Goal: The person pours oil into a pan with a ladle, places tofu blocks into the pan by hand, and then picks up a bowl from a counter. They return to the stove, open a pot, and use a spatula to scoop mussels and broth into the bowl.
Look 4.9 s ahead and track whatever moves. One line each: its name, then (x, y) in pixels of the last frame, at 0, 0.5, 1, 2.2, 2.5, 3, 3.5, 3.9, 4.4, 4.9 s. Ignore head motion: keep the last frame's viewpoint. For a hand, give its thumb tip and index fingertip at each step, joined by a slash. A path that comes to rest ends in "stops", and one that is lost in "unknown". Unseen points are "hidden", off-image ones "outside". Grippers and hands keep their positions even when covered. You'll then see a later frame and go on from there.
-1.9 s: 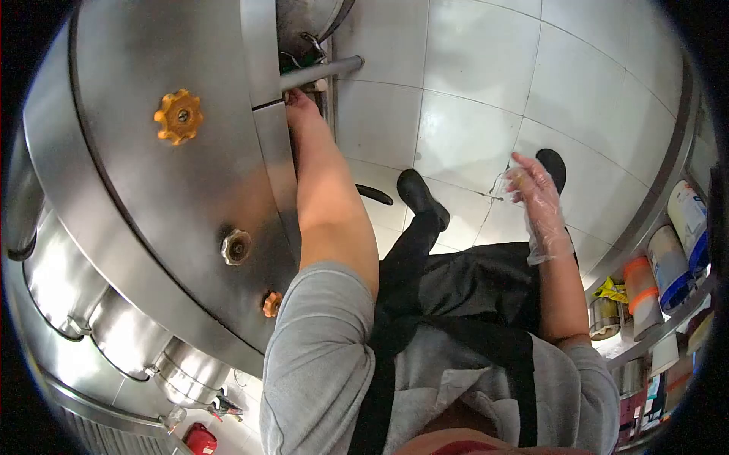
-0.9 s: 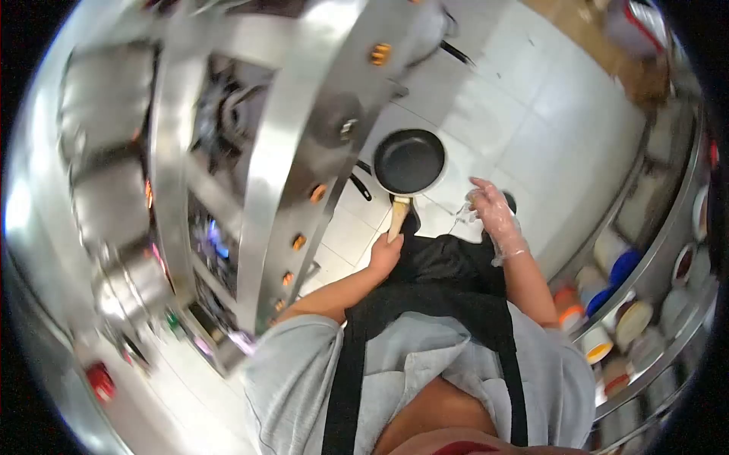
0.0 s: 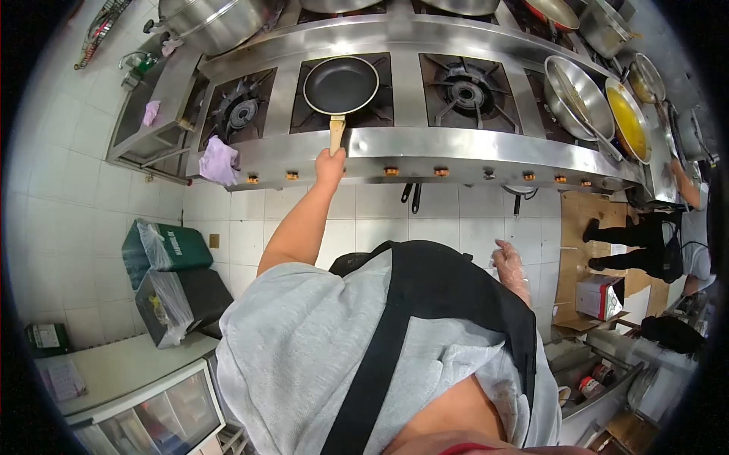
wire mesh strainer: (572, 97) (572, 97) (572, 97) (602, 90) (574, 61) (578, 98) (578, 97) (575, 61) (582, 102) (571, 103)
steel ladle: (566, 85) (566, 85) (566, 85) (576, 90) (592, 97) (648, 106) (654, 112) (618, 79) (634, 88) (653, 114)
left hand: (343, 146)/(341, 152) (342, 145)/(338, 151) (404, 134)/(399, 132) (606, 111)/(607, 119) (598, 108)/(593, 110) (604, 132)/(599, 136) (606, 142)/(598, 140) (622, 140)/(608, 132) (608, 140)/(599, 140) (589, 119)/(588, 134)
right hand: (497, 251)/(498, 240) (479, 231)/(482, 219) (567, 223)/(567, 215) (615, 136)/(604, 137) (612, 133)/(611, 138) (658, 151)/(654, 150) (659, 151)/(659, 154) (638, 156)/(639, 147) (654, 149)/(649, 144) (654, 152)/(654, 156)

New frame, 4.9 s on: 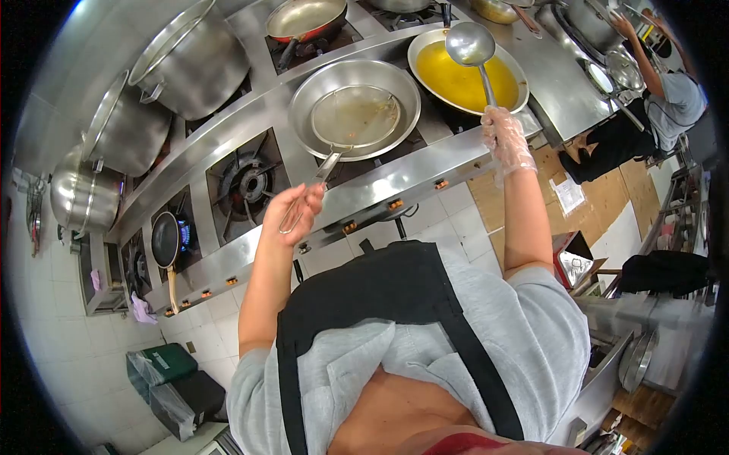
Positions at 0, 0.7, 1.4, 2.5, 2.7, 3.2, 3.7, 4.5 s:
steel ladle: (469, 44) (458, 33) (475, 49) (451, 64) (435, 59) (339, 78) (324, 119) (162, 180)
left hand: (299, 174)/(325, 181) (282, 211)/(283, 175) (310, 184)/(328, 183) (290, 280)/(297, 284) (277, 284)/(284, 287) (258, 299)/(261, 300) (259, 341)/(263, 339) (234, 343)/(237, 341)
right hand: (488, 105)/(491, 112) (494, 107)/(496, 113) (485, 100)/(488, 105) (487, 81)/(492, 84) (471, 79)/(482, 81) (393, 103)/(378, 113) (364, 132)/(365, 140) (149, 236)/(153, 244)

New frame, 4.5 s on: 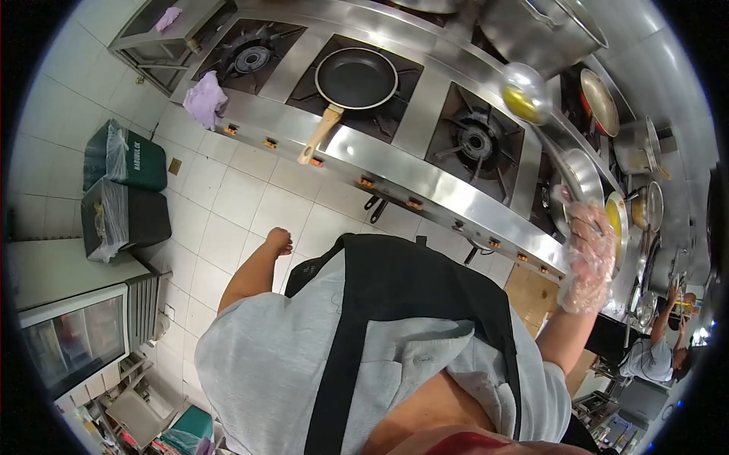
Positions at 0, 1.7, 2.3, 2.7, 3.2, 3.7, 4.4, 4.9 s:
steel ladle: (525, 93) (415, 41) (610, 187) (585, 203) stops
left hand: (288, 231)/(290, 231) (274, 228)/(273, 228) (382, 198)/(378, 199) (450, 220)/(444, 218) (464, 268)/(463, 263) (471, 327)/(472, 322) (500, 404)/(503, 399) (511, 450)/(509, 451)
right hand: (597, 201)/(570, 189) (501, 163)/(483, 156) (609, 275)/(608, 277) (590, 268)/(584, 265) (490, 398)/(487, 393) outside outside outside

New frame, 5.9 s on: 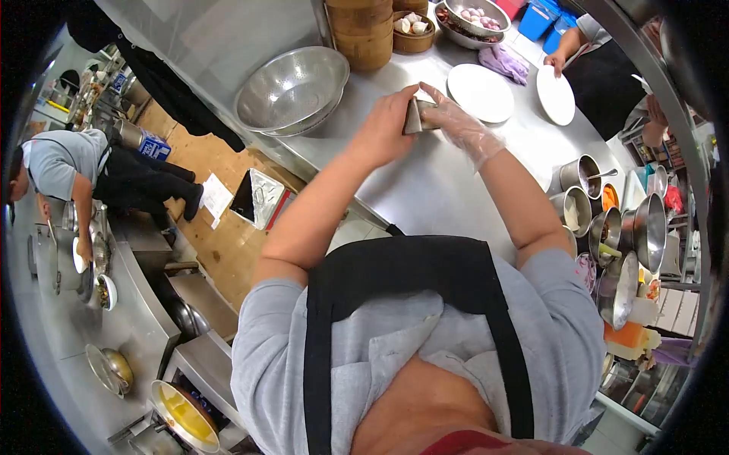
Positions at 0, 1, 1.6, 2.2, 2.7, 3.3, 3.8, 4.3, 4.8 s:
rectangular metal tin: (419, 116) (426, 133) (413, 120) (384, 137) (420, 255) hidden hidden hidden hidden
white tofu block: hidden hidden (472, 118) (446, 76) (302, 346) outside outside outside outside
white tofu block: hidden hidden (465, 122) (429, 100) (301, 346) outside outside outside outside
white tofu block: hidden hidden (454, 123) (410, 114) (305, 369) outside outside outside outside
white tofu block: hidden hidden (441, 125) (395, 123) (306, 375) outside outside outside outside
left hand: (414, 134)/(415, 86) (424, 122)/(453, 93) (402, 109)/(432, 75) (373, 151)/(345, 125) (276, 398)/(273, 353) outside outside outside outside
right hand: (419, 112)/(415, 87) (464, 107)/(432, 94) (494, 118)/(456, 99) (460, 90)/(391, 76) (304, 376)/(273, 354) outside outside outside outside

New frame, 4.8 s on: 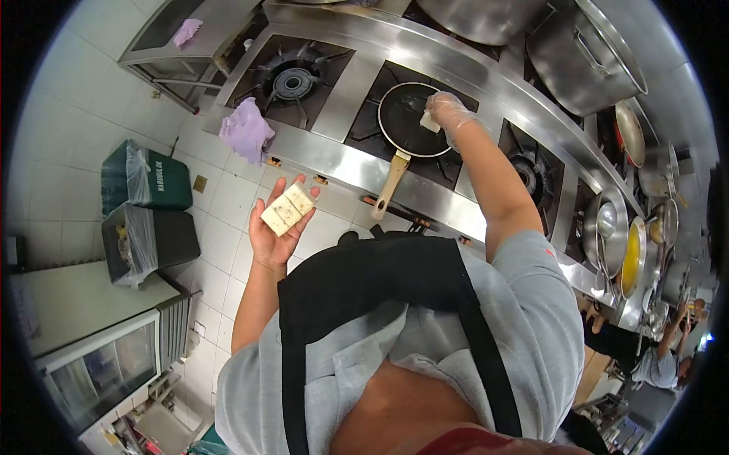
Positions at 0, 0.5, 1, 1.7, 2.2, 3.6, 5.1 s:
white tofu block: (300, 199) (304, 177) (364, 163) (421, 134) (426, 130) (419, 136) (419, 136)
white tofu block: (287, 210) (292, 186) (352, 169) (341, 174) (316, 188) (361, 170) (406, 105)
white tofu block: (276, 221) (277, 194) (336, 182) (327, 185) (304, 199) (360, 190) (282, 204)
left hand: (258, 194)/(286, 176) (266, 166)/(293, 154) (320, 154)/(347, 137) (315, 160)/(342, 145) (292, 176)/(313, 164) (358, 173)/(359, 160) (273, 195)/(286, 186)
right hand: (434, 109)/(431, 105) (453, 85)/(449, 75) (370, 163)/(365, 135) (436, 130)/(415, 111) (436, 129)/(420, 116) (375, 178)/(362, 156) (413, 101)/(401, 97)

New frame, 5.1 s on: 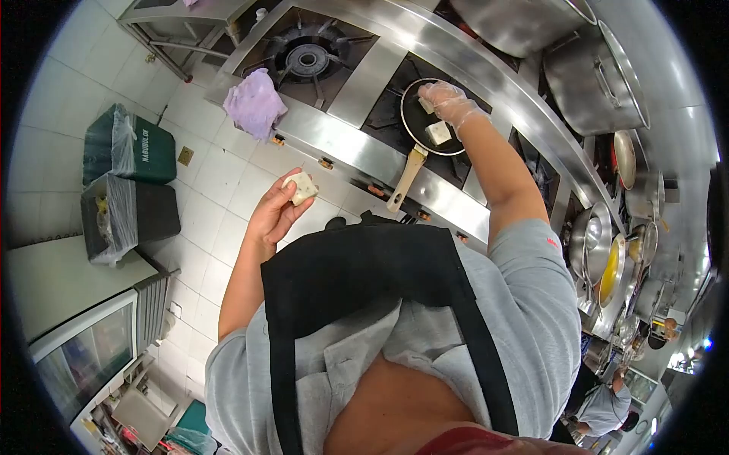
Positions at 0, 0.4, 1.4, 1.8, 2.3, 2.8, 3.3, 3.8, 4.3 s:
white tofu block: (300, 188) (334, 171) (420, 128) (435, 114) (456, 112) (455, 114) (457, 115) (465, 109) (432, 114)
left hand: (292, 177)/(303, 168) (329, 161)/(338, 150) (424, 132)/(419, 110) (440, 101)/(436, 105) (452, 92)/(464, 109) (459, 96)/(457, 101) (457, 97)/(459, 97) (463, 114)/(461, 94) (437, 122)/(425, 96)
right hand: (437, 98)/(425, 92) (471, 75)/(459, 63) (462, 135)/(458, 134) (497, 151)/(492, 138) (515, 197)/(511, 188) (517, 202)/(513, 192) (514, 205)/(510, 196) stops

